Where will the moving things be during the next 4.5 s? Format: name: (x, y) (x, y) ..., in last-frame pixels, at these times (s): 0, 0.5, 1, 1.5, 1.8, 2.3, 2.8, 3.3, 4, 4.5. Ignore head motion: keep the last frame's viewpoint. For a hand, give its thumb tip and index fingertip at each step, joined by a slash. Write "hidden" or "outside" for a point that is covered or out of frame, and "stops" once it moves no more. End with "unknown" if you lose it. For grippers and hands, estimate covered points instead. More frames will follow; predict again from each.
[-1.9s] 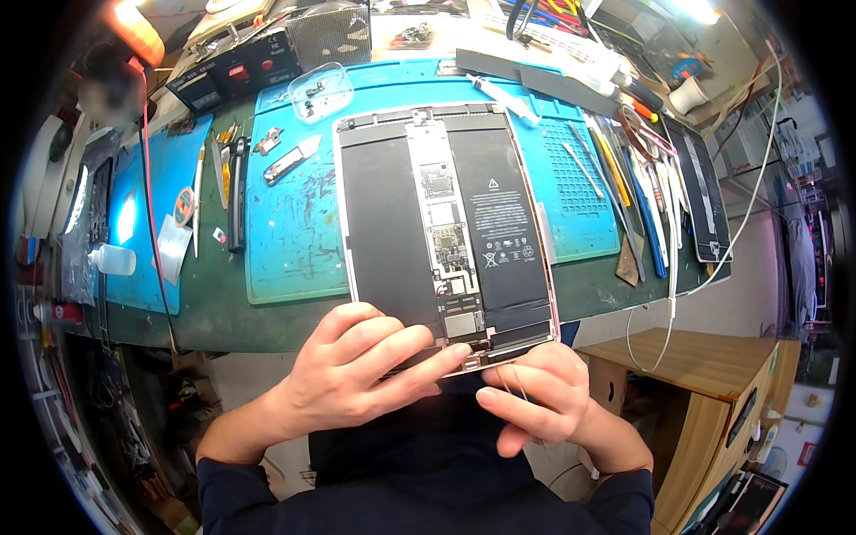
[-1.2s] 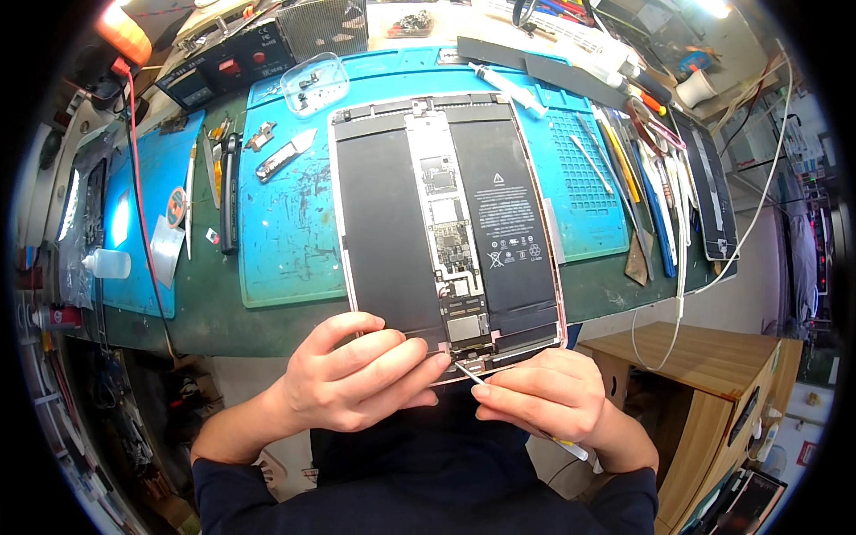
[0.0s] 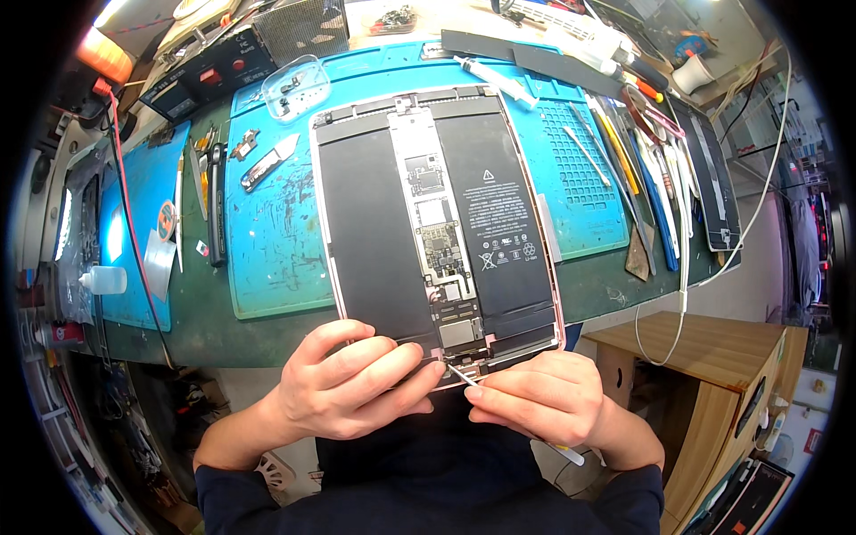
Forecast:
metal tweezers with yellow label: (518, 417) (518, 417) (519, 418) (514, 417) (513, 417) (514, 418) (514, 401) (514, 385) stops
left hand: (430, 402)/(434, 371) (428, 396)/(436, 368) (422, 387)/(446, 364) (419, 392)/(432, 367) (415, 383)/(431, 365) (409, 375)/(430, 367) (406, 371)/(428, 366) (413, 373)/(431, 366) stops

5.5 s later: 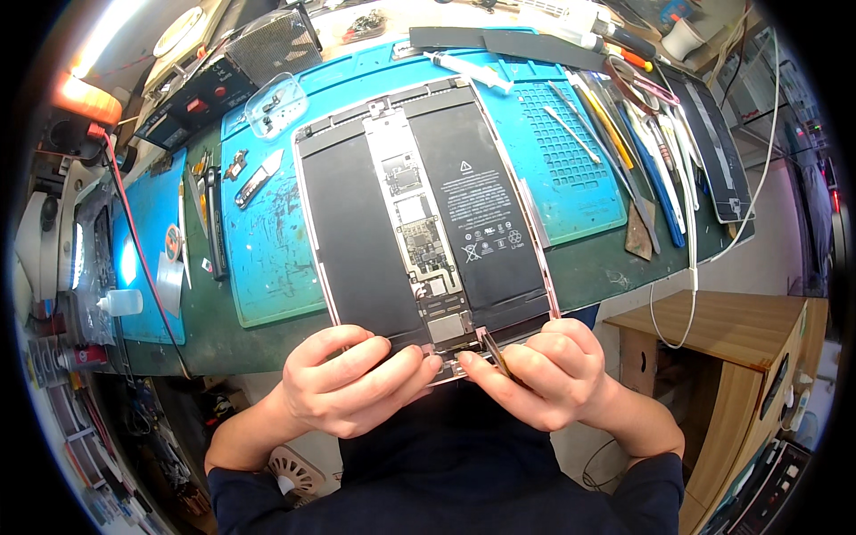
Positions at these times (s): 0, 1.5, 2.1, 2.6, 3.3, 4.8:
metal tweezers with yellow label: (510, 376) (585, 377) (560, 370) (561, 331) (555, 321) (555, 316)
left hand: (418, 372)/(430, 361) (429, 380)/(460, 359) (422, 378)/(466, 370) (432, 375)/(469, 368) stops
right hand: (498, 369)/(474, 354) (532, 381)/(530, 358) (508, 390)/(505, 355) (509, 371)/(502, 337) (505, 361)/(496, 334) (505, 355)/(492, 337)

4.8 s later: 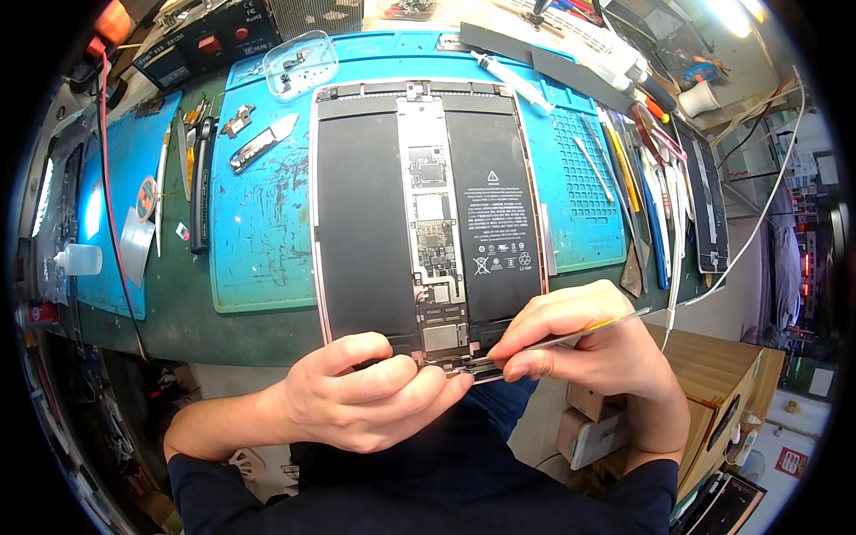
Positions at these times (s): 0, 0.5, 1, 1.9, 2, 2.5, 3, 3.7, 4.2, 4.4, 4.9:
metal tweezers with yellow label: (559, 340) (559, 331) (564, 330) (564, 334) (566, 334) (545, 420) (534, 420) stops
left hand: (422, 384)/(459, 379) (417, 385)/(461, 380) (413, 380)/(452, 372) (400, 379)/(446, 368) (401, 378)/(446, 367) (391, 368)/(440, 365) (411, 371)/(445, 363) (410, 374)/(446, 359) (413, 372)/(449, 359) (408, 376)/(446, 361) (406, 378)/(447, 361)
right hand: (506, 373)/(494, 353) (512, 357)/(502, 351) (517, 354)/(507, 349) (516, 360)/(507, 349) (517, 362)/(511, 349) (487, 422)/(497, 393) (482, 417)/(494, 395) (481, 406)/(494, 384) (482, 408)/(494, 388) unknown

